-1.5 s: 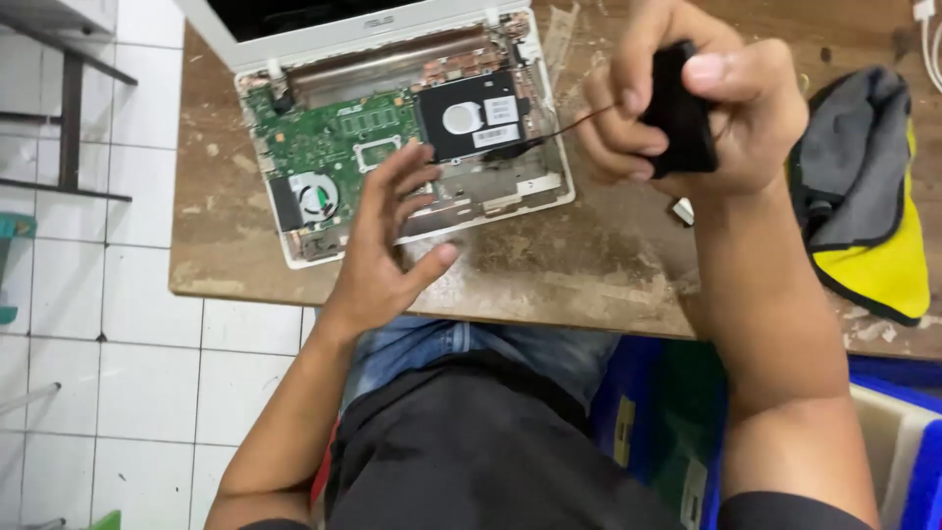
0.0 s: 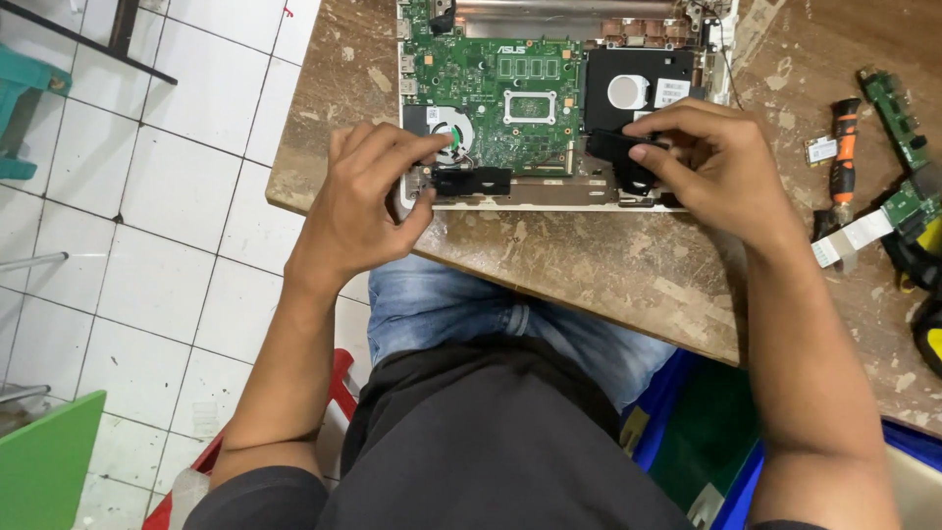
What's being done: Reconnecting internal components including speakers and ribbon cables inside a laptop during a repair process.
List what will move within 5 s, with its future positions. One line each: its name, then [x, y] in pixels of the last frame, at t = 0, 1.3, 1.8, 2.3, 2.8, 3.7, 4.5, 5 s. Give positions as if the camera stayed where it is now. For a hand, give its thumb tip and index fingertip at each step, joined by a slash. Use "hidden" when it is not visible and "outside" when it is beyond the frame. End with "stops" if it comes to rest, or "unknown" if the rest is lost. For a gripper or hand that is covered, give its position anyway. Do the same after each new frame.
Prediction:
narrow black laptop speaker: [471, 181] [463, 185] [465, 181] [465, 185] [458, 187] [447, 186] [457, 185] [444, 186]
left hand: [429, 195]/[446, 143] [451, 197]/[438, 184] [436, 175]/[435, 165] [425, 170]/[430, 161] [423, 167]/[422, 166] [424, 194]/[413, 179] [430, 193]/[431, 183] [434, 192]/[431, 165]
right hand: [634, 154]/[626, 135] [629, 171]/[633, 142] [628, 153]/[628, 139] [513, 191]/[501, 167] [494, 192]/[479, 177] [491, 192]/[485, 196] [499, 183]/[504, 184] [462, 172]/[460, 169]

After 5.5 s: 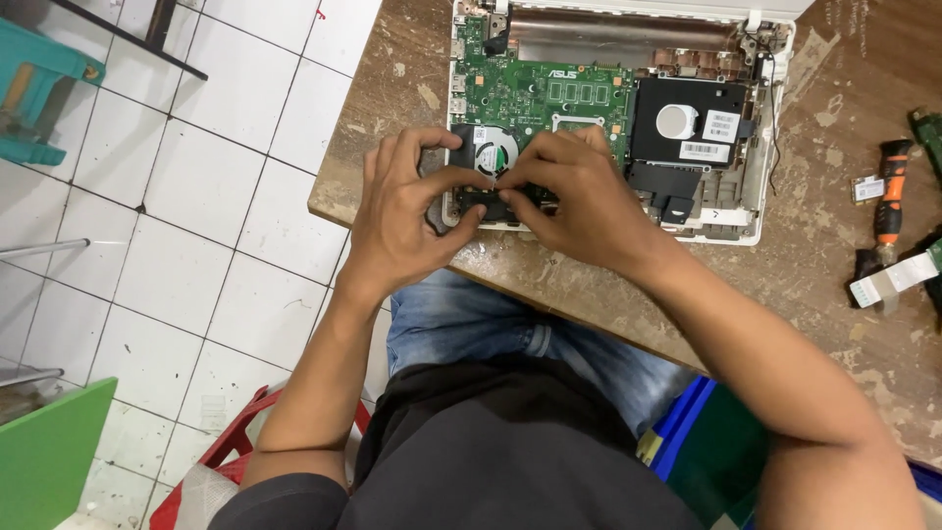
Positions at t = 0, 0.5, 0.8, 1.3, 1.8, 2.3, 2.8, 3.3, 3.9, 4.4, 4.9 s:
L-shaped black laptop speaker: [667, 190] [667, 190] [667, 190] [667, 190] [667, 190] [667, 190] [667, 190] [678, 188] [682, 196] [691, 197] [695, 198]
left hand: [480, 213]/[481, 193] [479, 211]/[477, 185] [481, 212]/[479, 191] [481, 213]/[469, 185] [480, 208]/[464, 177] [481, 206]/[465, 179] [486, 205]/[464, 178] [508, 204]/[498, 186] [597, 210]/[602, 176] [635, 208]/[635, 172] [604, 216]/[606, 180]
right hand: [510, 196]/[504, 193] [511, 203]/[501, 201] [513, 199]/[503, 197] [512, 201]/[502, 196] [504, 178]/[500, 175] [496, 168]/[501, 178] [511, 163]/[515, 166] [674, 205]/[680, 166] [671, 217]/[680, 177] [675, 229]/[678, 180] [693, 200]/[689, 189]

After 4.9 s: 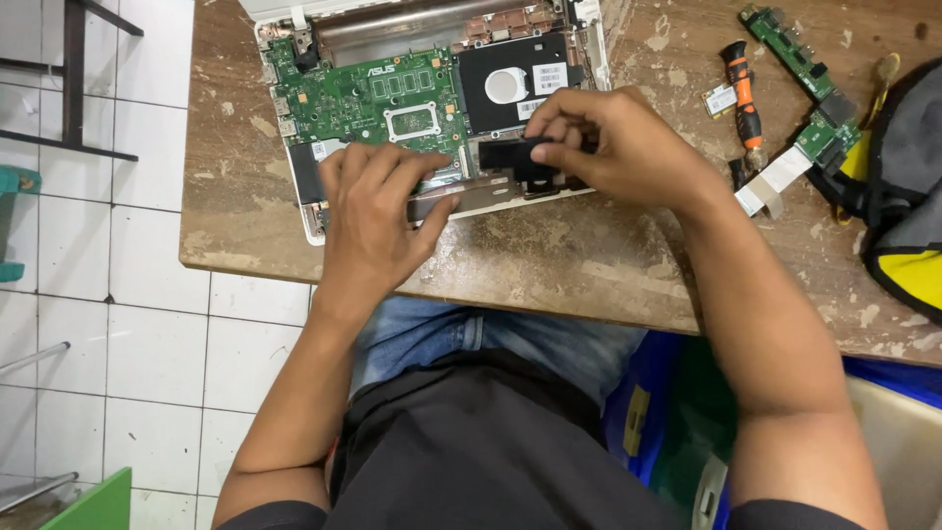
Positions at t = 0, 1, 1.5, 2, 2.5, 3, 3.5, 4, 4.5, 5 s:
left hand: [457, 198]/[444, 163] [460, 216]/[450, 190] [483, 221]/[471, 180] [491, 217]/[483, 175] [494, 222]/[485, 177] [487, 220]/[481, 165] [494, 222]/[487, 176] [524, 254]/[510, 167] [520, 248]/[489, 176] [449, 231]/[425, 187]
right hand: [539, 160]/[533, 150] [530, 147]/[511, 142] [522, 180]/[511, 141] [536, 182]/[522, 161] [531, 178]/[524, 170] [532, 182]/[531, 168] [531, 178]/[534, 168] [534, 179]/[540, 177] [530, 179]/[536, 177] [533, 172]/[496, 170]

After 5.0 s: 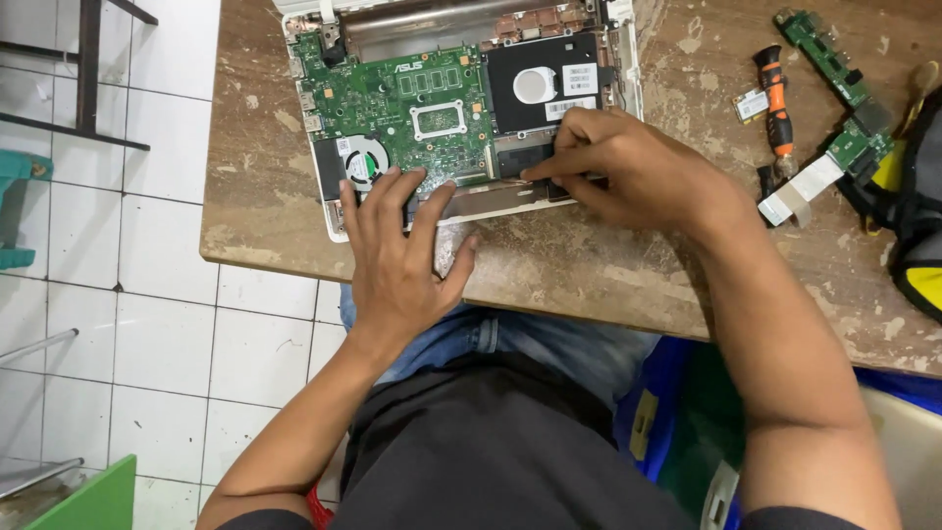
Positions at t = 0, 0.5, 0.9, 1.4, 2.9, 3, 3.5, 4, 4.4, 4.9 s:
left hand: [472, 233]/[450, 187] [526, 243]/[517, 186] [529, 231]/[507, 181] [524, 222]/[504, 175] [402, 217]/[418, 200] [408, 216]/[421, 203] [411, 214]/[415, 204] [407, 215]/[417, 208] stops
right hand: [559, 175]/[521, 173] [556, 182]/[528, 174] [559, 186]/[532, 183] [556, 184]/[530, 182] [527, 199]/[527, 190] [526, 200]/[524, 188] [475, 192]/[459, 193] [455, 192]/[453, 192] [463, 194]/[447, 199] [461, 193]/[453, 203]

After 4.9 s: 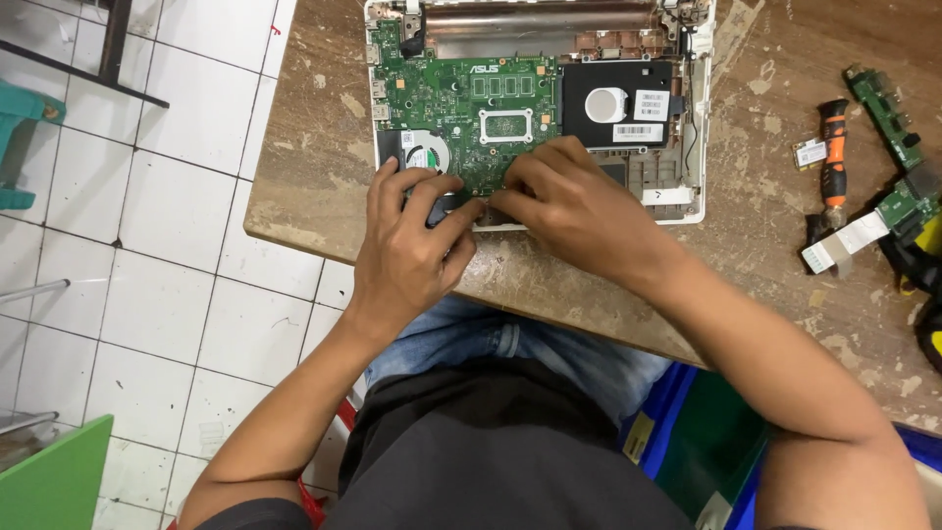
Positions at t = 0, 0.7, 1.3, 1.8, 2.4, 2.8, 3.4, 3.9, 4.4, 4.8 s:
orange and black screwdriver: [833, 163] [833, 163] [833, 163] [833, 163] [833, 163] [833, 163] [864, 140] [889, 120] [745, 123] [555, 139]
left hand: [466, 218]/[478, 209] [464, 225]/[480, 203] [462, 230]/[479, 200] [477, 219]/[495, 198] [469, 233]/[477, 208] [474, 228]/[476, 208] [479, 223]/[490, 207] [474, 220]/[490, 205] [486, 212]/[498, 193] [469, 219]/[482, 202]
right hand: [518, 202]/[508, 210] [515, 202]/[503, 196] [509, 207]/[492, 197] [515, 203]/[508, 164] [513, 201]/[497, 196] [508, 210]/[484, 204] [770, 137]/[804, 139] [869, 153]/[892, 150] [670, 163]/[696, 132] [508, 180]/[517, 147]

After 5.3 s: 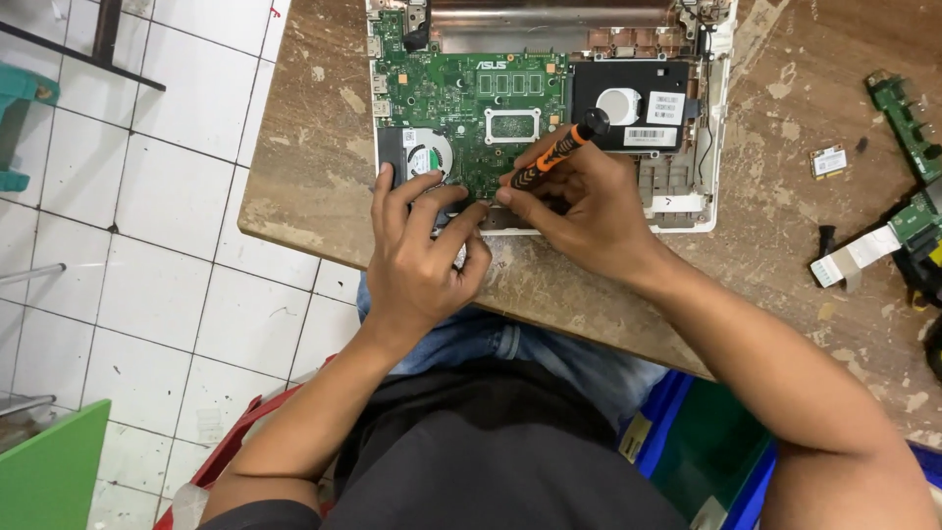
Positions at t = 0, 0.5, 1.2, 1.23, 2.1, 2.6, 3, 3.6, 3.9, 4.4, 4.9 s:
orange and black screwdriver: [552, 156] [557, 155] [562, 151] [564, 149] [517, 201] [514, 218] [507, 236] [515, 229] [515, 234] [515, 219] [518, 228]
right hand: [508, 193]/[515, 163] [509, 190]/[518, 163] [510, 180]/[533, 157] [511, 179]/[534, 156] [536, 199]/[523, 190] [552, 203]/[524, 191] [541, 202]/[536, 204] [535, 222]/[526, 206] [537, 224]/[518, 210] [545, 212]/[505, 206] [546, 213]/[509, 205]

